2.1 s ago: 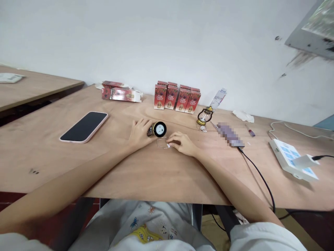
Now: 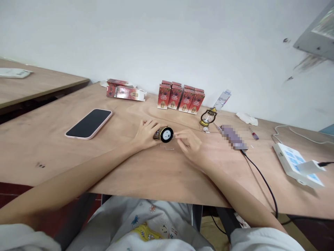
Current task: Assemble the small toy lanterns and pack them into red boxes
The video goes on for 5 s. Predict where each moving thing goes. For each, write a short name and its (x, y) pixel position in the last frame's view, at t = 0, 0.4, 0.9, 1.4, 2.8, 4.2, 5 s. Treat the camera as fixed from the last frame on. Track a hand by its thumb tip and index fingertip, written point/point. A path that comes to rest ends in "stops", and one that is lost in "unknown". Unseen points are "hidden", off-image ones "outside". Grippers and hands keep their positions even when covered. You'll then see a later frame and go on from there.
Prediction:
small black and gold toy lantern: (163, 134) (164, 136) (164, 136) (164, 137) (149, 120) (153, 119) (153, 120)
left hand: (164, 138)/(165, 127) (163, 138)/(166, 128) (165, 139)/(168, 128) (164, 140)/(167, 129) (149, 114)/(153, 119) (157, 121)/(148, 114) (156, 120)/(148, 115)
right hand: (180, 139)/(174, 139) (174, 144)/(169, 144) (172, 144)/(170, 147) (170, 145)/(169, 149) (166, 149)/(164, 150) (174, 145)/(168, 141) (171, 142)/(172, 146)

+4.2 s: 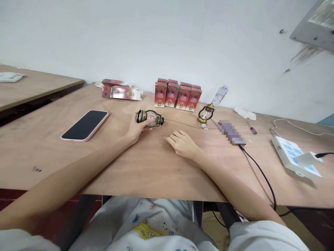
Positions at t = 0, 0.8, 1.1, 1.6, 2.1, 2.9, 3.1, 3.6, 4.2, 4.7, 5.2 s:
small black and gold toy lantern: (150, 119) (150, 119) (150, 119) (151, 120) (155, 123) (156, 124) stops
thin wire lantern handle: (164, 139) (165, 140) (164, 140) (163, 140) (167, 136) (169, 134) (169, 134) (169, 135) (168, 135) (164, 139) (169, 135)
left hand: (154, 120)/(145, 113) (153, 119)/(144, 114) (153, 119)/(145, 114) (154, 120)/(146, 115) (159, 124)/(151, 117) (160, 125)/(152, 119) (160, 125)/(152, 119) (160, 125)/(152, 120) stops
right hand: (173, 143)/(166, 140) (169, 140)/(171, 144) (171, 143)/(171, 145) (169, 142)/(170, 144) (169, 139)/(169, 140) (172, 134)/(173, 137) (172, 135)/(173, 137) (170, 136)/(171, 138) (170, 137)/(171, 139) (165, 142)/(166, 143) (171, 136)/(172, 139)

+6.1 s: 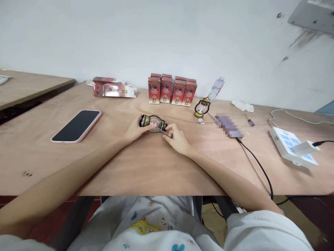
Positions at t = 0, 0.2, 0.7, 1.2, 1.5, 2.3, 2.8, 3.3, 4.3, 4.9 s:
thin wire lantern handle: (165, 133) (167, 133) (167, 132) (166, 131) (164, 136) (163, 137) (164, 137) (160, 140) (162, 145) (162, 145)
right hand: (164, 136)/(166, 131) (167, 135)/(167, 130) (168, 134)/(166, 136) (166, 135)/(167, 136) (162, 136)/(164, 138) (161, 139)/(163, 138) (163, 139)/(162, 138) (161, 141)/(162, 141) stops

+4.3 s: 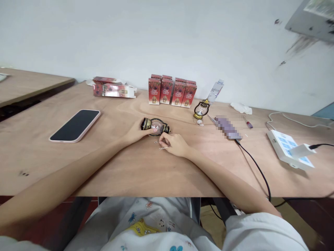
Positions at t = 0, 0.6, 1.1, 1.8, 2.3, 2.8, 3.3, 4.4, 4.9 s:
small black and gold toy lantern: (156, 127) (156, 127) (156, 127) (151, 121) (150, 121) (149, 119) (151, 121) (151, 124) (152, 129)
thin wire lantern handle: (161, 146) (161, 146) (160, 145) (166, 138) (165, 135) (164, 133) (164, 133) (167, 135) (168, 136)
left hand: (158, 129)/(153, 123) (158, 129)/(153, 123) (158, 129)/(152, 124) (153, 121)/(148, 119) (153, 121)/(148, 119) (145, 113)/(148, 121) (147, 115)/(148, 124) (144, 116)/(149, 122) (145, 121)/(148, 123)
right hand: (161, 143)/(160, 142) (161, 143)/(160, 142) (162, 141)/(161, 142) (165, 135)/(165, 135) (169, 136)/(165, 136) (164, 134)/(163, 135) (163, 134)/(164, 136) (160, 137)/(164, 138) (166, 133)/(168, 136)

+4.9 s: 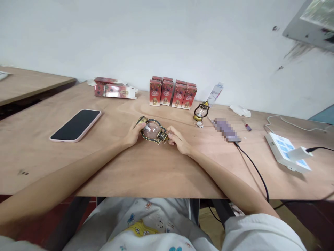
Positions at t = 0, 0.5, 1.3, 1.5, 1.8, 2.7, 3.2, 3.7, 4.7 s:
small black and gold toy lantern: (152, 130) (154, 134) (154, 135) (158, 133) (162, 130) (160, 126) (159, 122) (165, 129) (184, 119)
thin wire lantern handle: (168, 137) hidden hidden hidden (177, 127) (176, 125) hidden hidden hidden
left hand: (146, 122)/(149, 124) (149, 127)/(150, 124) (148, 130)/(148, 126) (153, 133)/(150, 127) (159, 134)/(154, 126) (159, 130)/(152, 124) (156, 125)/(148, 122) (163, 138)/(163, 128) (126, 94)/(125, 85)
right hand: (166, 134)/(168, 137) (168, 138)/(167, 139) (169, 138)/(168, 139) (171, 131)/(176, 132) (174, 125)/(178, 127) (178, 120)/(182, 124) (173, 125)/(178, 116) (165, 130)/(166, 124) (171, 135)/(175, 126)

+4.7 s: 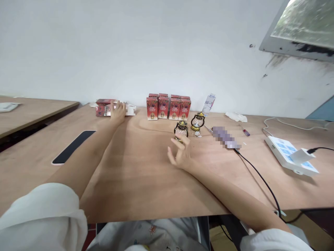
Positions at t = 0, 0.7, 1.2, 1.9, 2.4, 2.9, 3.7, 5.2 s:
red cardboard box with white flaps: (120, 109) (153, 137) (152, 141) (148, 141) (137, 150) (135, 152) (139, 155) (149, 140)
left hand: (126, 112)/(125, 104) (148, 144)/(152, 136) (154, 148)/(152, 135) (149, 146)/(157, 143) (155, 158)/(155, 151) (152, 155)/(154, 152) (154, 163)/(156, 160) (151, 146)/(137, 122)
right hand: (171, 148)/(172, 140) (163, 153)/(161, 142) (169, 146)/(165, 146) (168, 146)/(164, 135) (164, 151)/(161, 146) (167, 147)/(161, 145) (160, 158)/(164, 155) (155, 164)/(149, 158)

